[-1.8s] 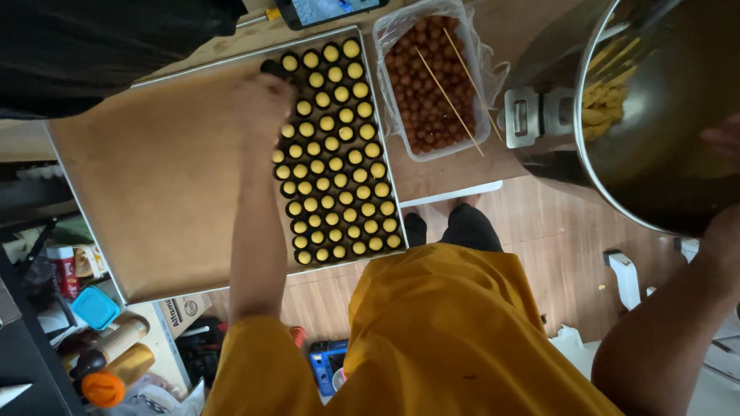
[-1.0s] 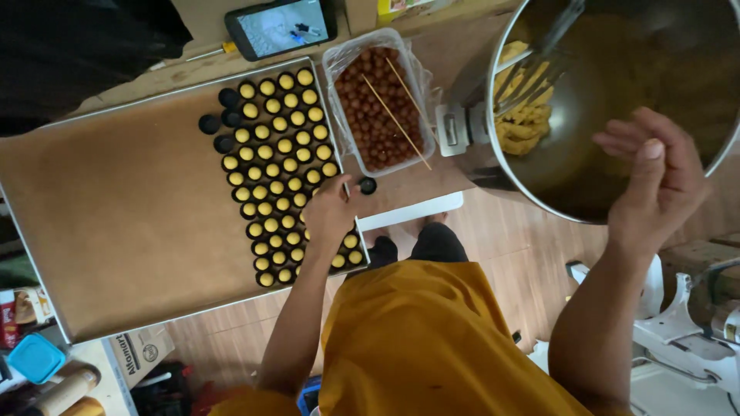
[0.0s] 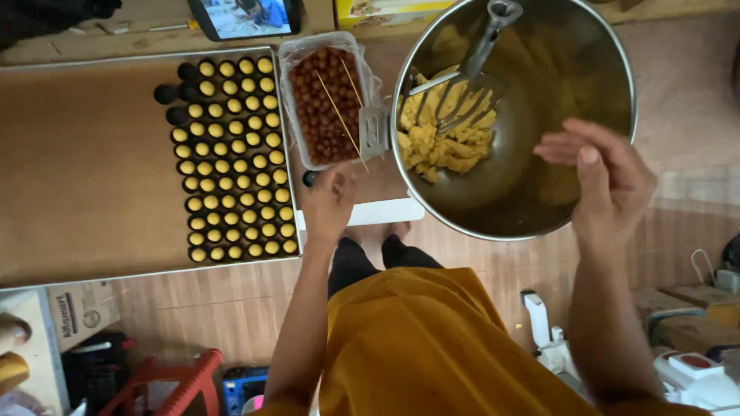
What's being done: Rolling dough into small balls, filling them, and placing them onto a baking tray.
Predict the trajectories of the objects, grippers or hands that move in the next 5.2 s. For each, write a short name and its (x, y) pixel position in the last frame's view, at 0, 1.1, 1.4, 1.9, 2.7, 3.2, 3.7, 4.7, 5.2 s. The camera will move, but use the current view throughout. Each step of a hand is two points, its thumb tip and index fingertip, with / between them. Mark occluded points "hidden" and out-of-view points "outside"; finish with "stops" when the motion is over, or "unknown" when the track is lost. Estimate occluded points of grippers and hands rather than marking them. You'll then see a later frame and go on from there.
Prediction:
small piece of yellow dough: hidden hidden hidden hidden (498, 154) (503, 154) (483, 139) (469, 158) (462, 149)
left hand: (352, 177)/(347, 164) (349, 229)/(347, 222) (335, 222)/(331, 214) (343, 226)/(341, 219) (505, 173)/(517, 132) (486, 154)/(495, 132) (483, 90)/(520, 82) (488, 119)/(512, 81) (458, 88)/(517, 73)
right hand: (586, 144)/(570, 129) (464, 163)/(484, 164) (461, 161)/(481, 163) (485, 156)/(493, 153) (513, 152)/(505, 143) (518, 158)/(507, 151) (501, 152)/(496, 128) (488, 178)/(485, 143) (477, 171)/(477, 146)

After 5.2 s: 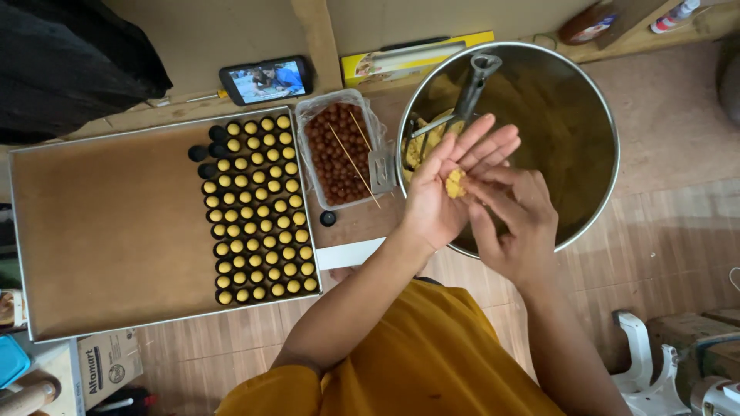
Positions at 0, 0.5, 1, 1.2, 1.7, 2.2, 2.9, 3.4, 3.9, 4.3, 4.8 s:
small piece of yellow dough: (456, 184) (476, 176) hidden hidden hidden hidden hidden hidden hidden hidden hidden
left hand: (447, 134)/(496, 118) (472, 136)/(485, 101) (570, 212)/(566, 136) (586, 274)/(630, 187) (594, 265)/(670, 187) (561, 289)/(646, 222) (550, 293)/(638, 262) (592, 271)/(667, 193) (585, 266)/(633, 181) (573, 269)/(650, 193) (564, 304)/(640, 248)
right hand: (470, 201)/(467, 180) (477, 213)/(476, 176) (617, 171)/(549, 105) (601, 161)/(530, 107) (605, 171)/(513, 113) (577, 164)/(479, 138) (600, 155)/(487, 128) (581, 157)/(495, 123) (597, 180)/(541, 121) (604, 180)/(511, 122) (582, 156)/(471, 133)

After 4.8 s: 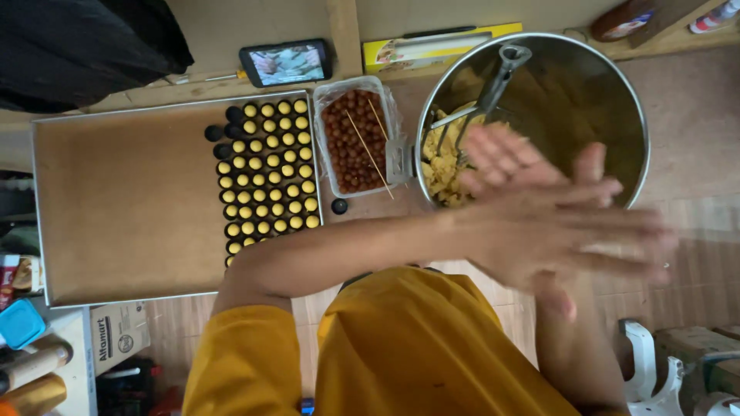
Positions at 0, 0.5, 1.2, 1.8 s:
left hand: (578, 313)/(665, 260) (604, 278)/(684, 196) (618, 245)/(668, 143) (584, 259)/(658, 184)
right hand: (611, 160)/(493, 130) (595, 173)/(511, 127) (605, 155)/(502, 119) (618, 153)/(511, 107)

